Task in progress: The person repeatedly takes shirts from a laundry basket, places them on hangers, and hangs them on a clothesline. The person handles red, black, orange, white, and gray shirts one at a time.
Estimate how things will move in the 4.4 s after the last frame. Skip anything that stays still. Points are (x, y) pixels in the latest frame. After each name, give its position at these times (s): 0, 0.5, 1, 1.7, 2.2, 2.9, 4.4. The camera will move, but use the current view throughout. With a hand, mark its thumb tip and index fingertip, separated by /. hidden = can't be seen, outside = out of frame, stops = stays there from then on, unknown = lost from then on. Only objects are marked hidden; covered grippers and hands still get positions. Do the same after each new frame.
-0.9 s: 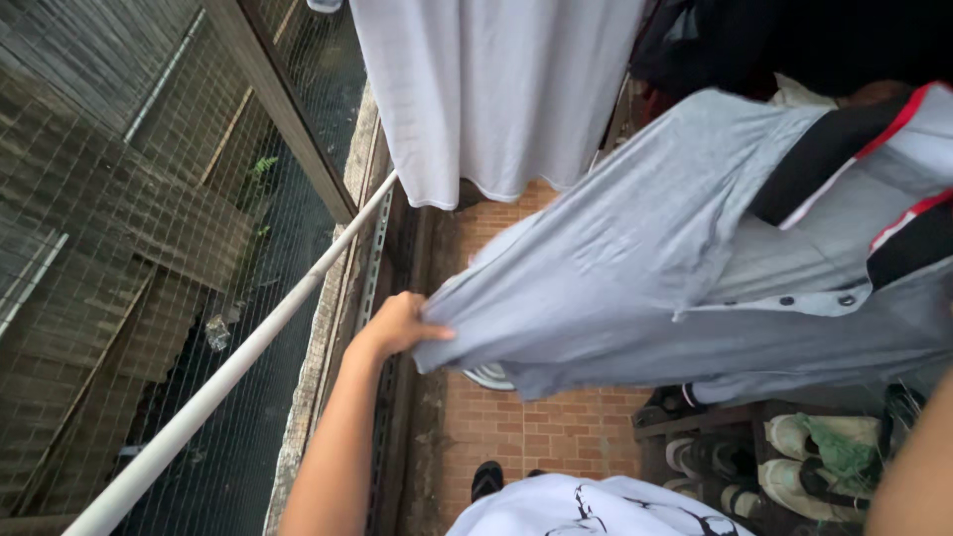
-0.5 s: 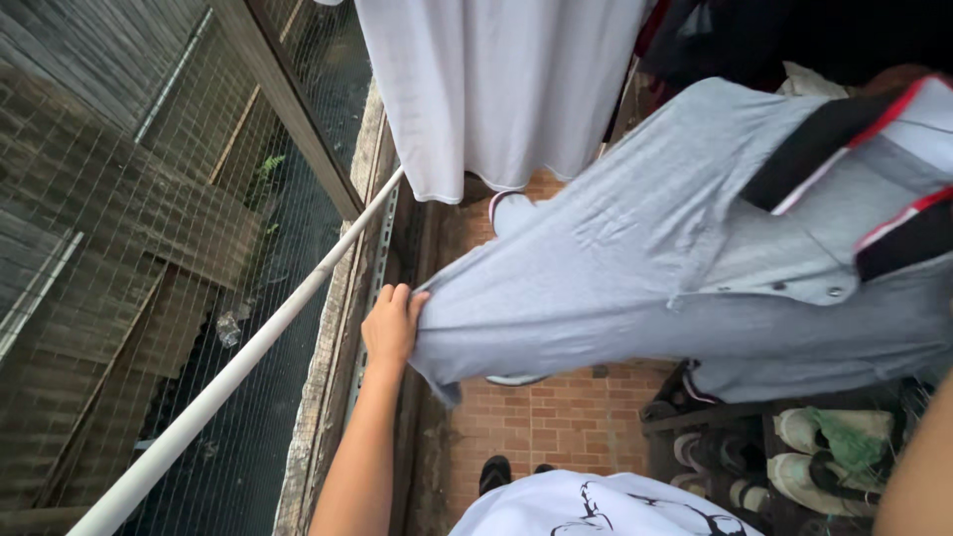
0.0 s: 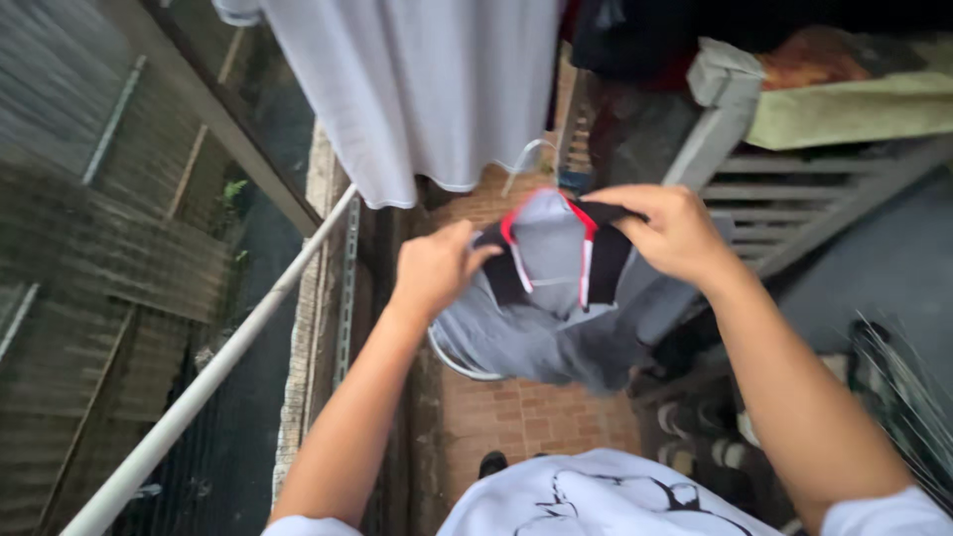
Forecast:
gray polo shirt with black and red collar: (548, 320) (513, 299) (503, 266) (437, 259) (412, 250) (430, 371) outside
white wire hanger: (545, 216) (460, 170) (336, 98) (228, 165) (180, 165) (460, 214) outside
left hand: (499, 251)/(469, 238) (399, 198)/(374, 201) (307, 162)/(304, 183) (225, 213)/(230, 240) (195, 225)/(209, 257) (399, 261)/(369, 261) outside
right hand: (616, 226)/(594, 197) (650, 291)/(660, 259) (714, 296)/(634, 309) (698, 306)/(686, 309) (729, 297)/(718, 269) (593, 251)/(588, 210) outside

